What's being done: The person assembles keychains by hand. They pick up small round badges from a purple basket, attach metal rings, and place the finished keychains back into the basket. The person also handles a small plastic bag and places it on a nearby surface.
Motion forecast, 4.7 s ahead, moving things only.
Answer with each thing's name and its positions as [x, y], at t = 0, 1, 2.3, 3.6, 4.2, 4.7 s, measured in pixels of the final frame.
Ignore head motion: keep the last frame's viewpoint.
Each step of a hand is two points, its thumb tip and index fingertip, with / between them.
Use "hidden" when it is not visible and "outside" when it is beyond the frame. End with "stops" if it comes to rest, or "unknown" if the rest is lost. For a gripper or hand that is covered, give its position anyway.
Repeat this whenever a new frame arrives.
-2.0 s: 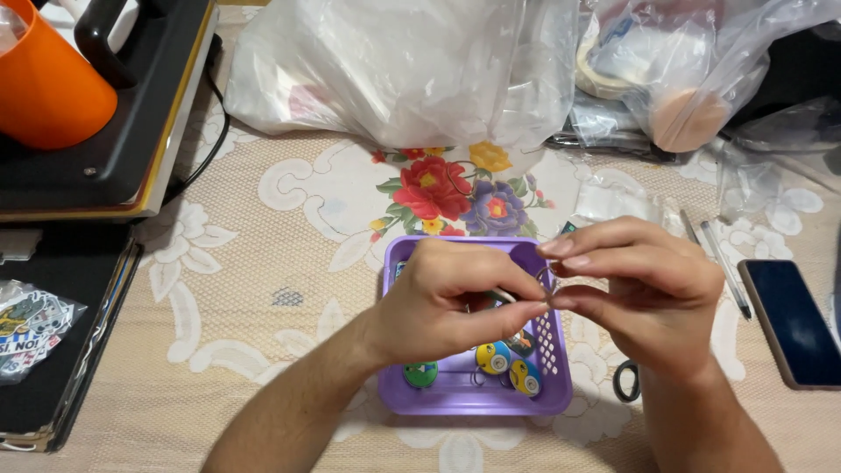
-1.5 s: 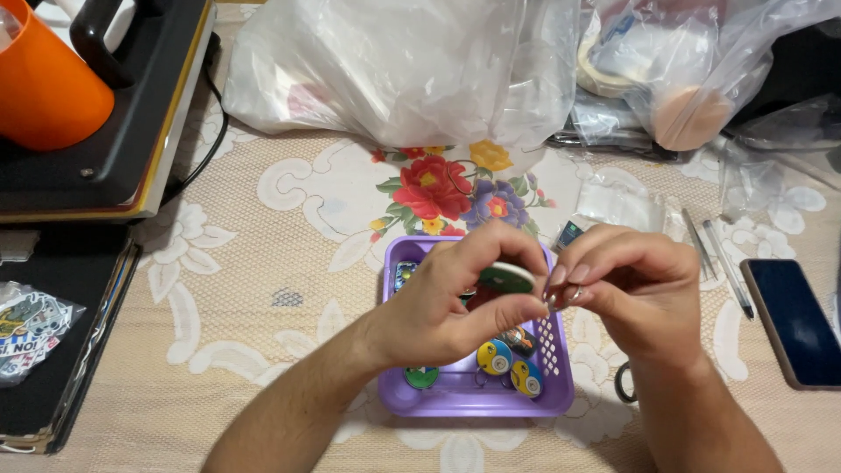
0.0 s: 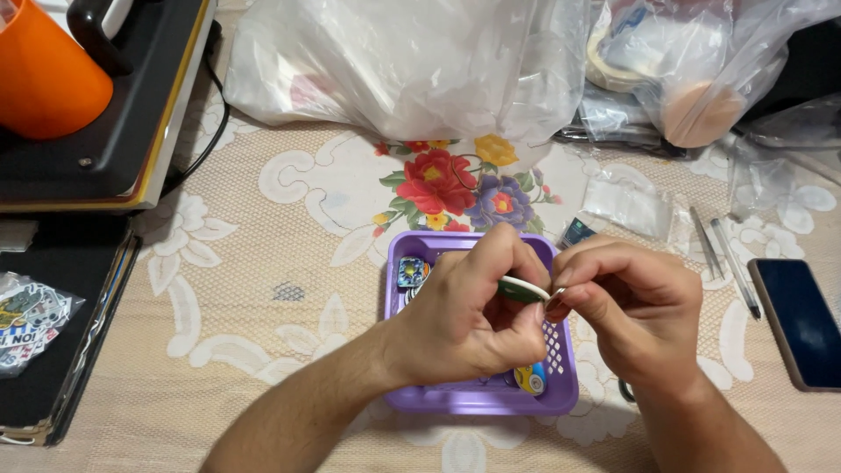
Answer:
round green badge: [522, 289] [521, 266] [553, 303] [539, 358] stops
metal key ring: [556, 297] [555, 268] [583, 282] hidden hidden hidden
metal key ring: hidden hidden hidden hidden [526, 282] [550, 259]
left hand: [532, 313]/[528, 288] [544, 278]/[544, 272] [537, 306]/[562, 312] [492, 305]/[490, 300] [502, 240]/[509, 222] [531, 254]/[518, 240]
right hand: [569, 293]/[564, 289] [557, 275]/[563, 256] [574, 277]/[579, 278] [513, 292]/[521, 296] [540, 296]/[537, 290] [556, 278]/[565, 271]

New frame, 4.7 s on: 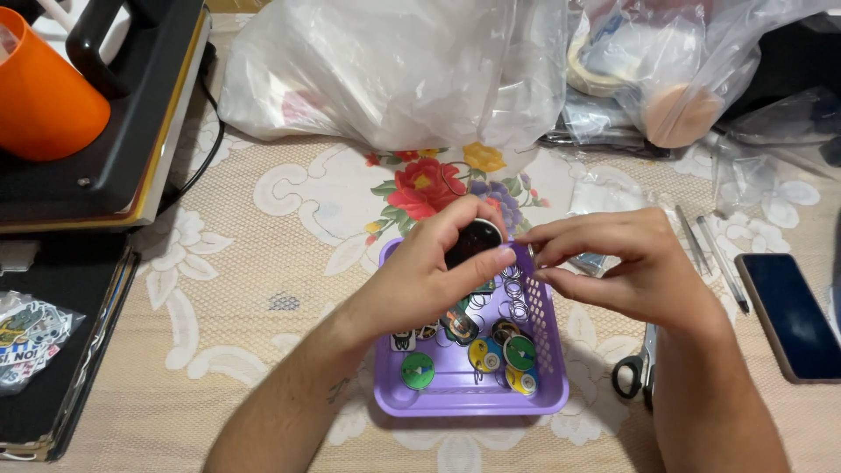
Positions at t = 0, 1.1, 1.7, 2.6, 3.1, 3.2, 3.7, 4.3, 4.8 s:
black oblong printed tag: [473, 243] [522, 277] [523, 281] [523, 302] hidden hidden hidden hidden [536, 289]
metal key ring: [531, 258] [556, 288] [549, 282] [542, 299] [541, 313] [540, 298] [542, 287] [542, 289] [584, 268]
left hand: [510, 253]/[499, 239] [525, 289]/[550, 273] [532, 297]/[538, 298] [525, 320]/[508, 310] [533, 321]/[521, 307] [521, 312]/[529, 290] [521, 295]/[534, 288] [526, 300]/[533, 284] [520, 314]/[525, 286]
right hand: [538, 275]/[545, 269] [562, 286]/[553, 272] [559, 281]/[551, 271] [552, 290]/[544, 286] [549, 294]/[537, 293] [549, 284]/[539, 276] [546, 270]/[544, 267] [545, 267]/[543, 260] [584, 270]/[577, 262]

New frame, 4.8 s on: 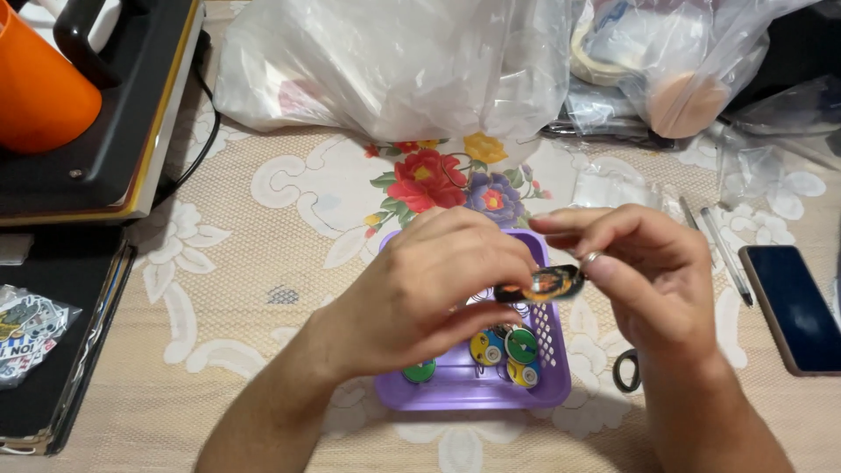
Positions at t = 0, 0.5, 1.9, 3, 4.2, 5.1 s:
black oblong printed tag: [539, 284] hidden [519, 363] stops
dark round picture badge: hidden hidden [492, 253] [487, 261] [523, 271] [526, 283]
left hand: [522, 309]/[527, 281] [457, 332]/[475, 321] [509, 256]/[517, 265] [527, 277]/[524, 260] [523, 289]/[527, 274] [525, 303]/[526, 290]
right hand: [588, 264]/[580, 256] [497, 367]/[507, 348] [558, 296]/[546, 297] [542, 272]/[548, 262] [549, 265]/[547, 252] [555, 275]/[549, 266]

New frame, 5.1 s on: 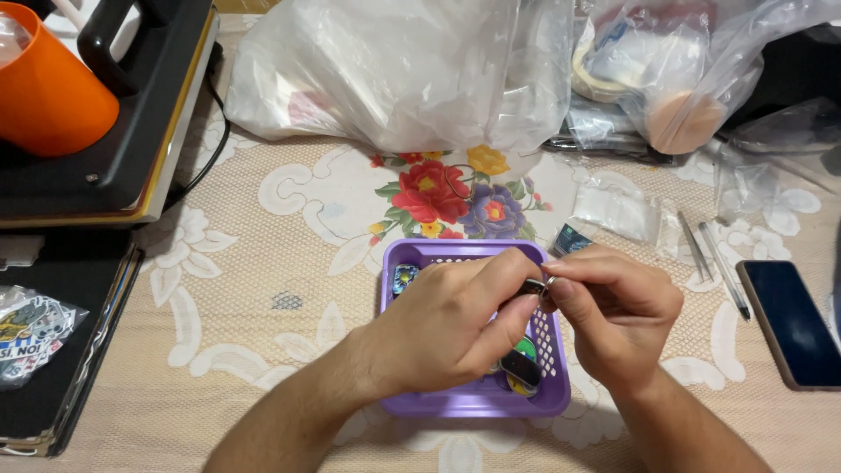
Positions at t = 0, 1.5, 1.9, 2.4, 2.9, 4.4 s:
dark round picture badge: [530, 288] hidden hidden [535, 279] hidden [516, 366]
metal key ring: [548, 292] [541, 276] [539, 271] [559, 265] hidden hidden
left hand: [529, 306]/[529, 294] [526, 290]/[535, 274] [529, 284]/[534, 268] [529, 297]/[532, 287] [516, 310]/[487, 308] [477, 212]/[485, 206]
right hand: [557, 281]/[552, 272] [541, 263]/[534, 257] [532, 258]/[528, 246] [547, 260]/[546, 264] [502, 367]/[513, 376] [521, 324]/[531, 314]

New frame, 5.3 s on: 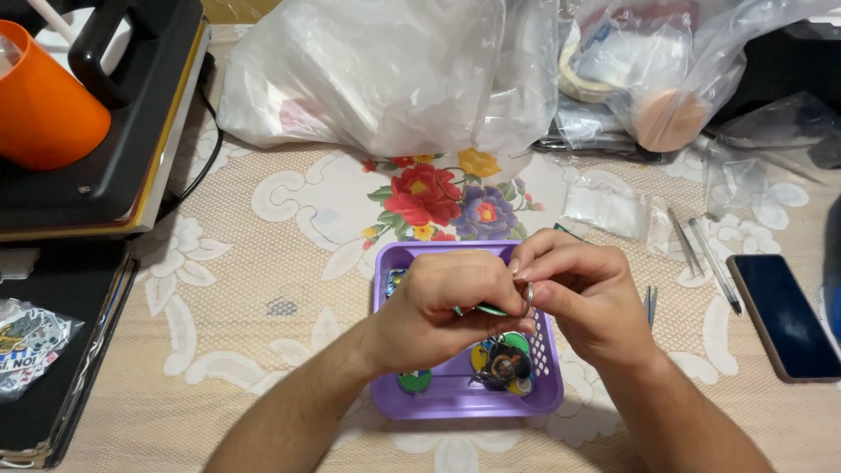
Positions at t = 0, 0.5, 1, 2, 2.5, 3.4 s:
round green badge: [488, 309] [484, 296] [506, 273] [513, 287] [524, 292] [530, 283]
metal key ring: [527, 296] [535, 285] [544, 282] [535, 290] [538, 280] [540, 273]
left hand: [528, 324]/[516, 317] [530, 310]/[523, 300] [512, 279]/[519, 279] [516, 303]/[509, 285] [512, 286]/[524, 279] [509, 282]/[522, 282]
right hand: [532, 293]/[525, 281] [541, 284]/[547, 276] [554, 282]/[554, 264] [545, 292]/[539, 284] [539, 274]/[539, 264] [530, 263]/[535, 270]

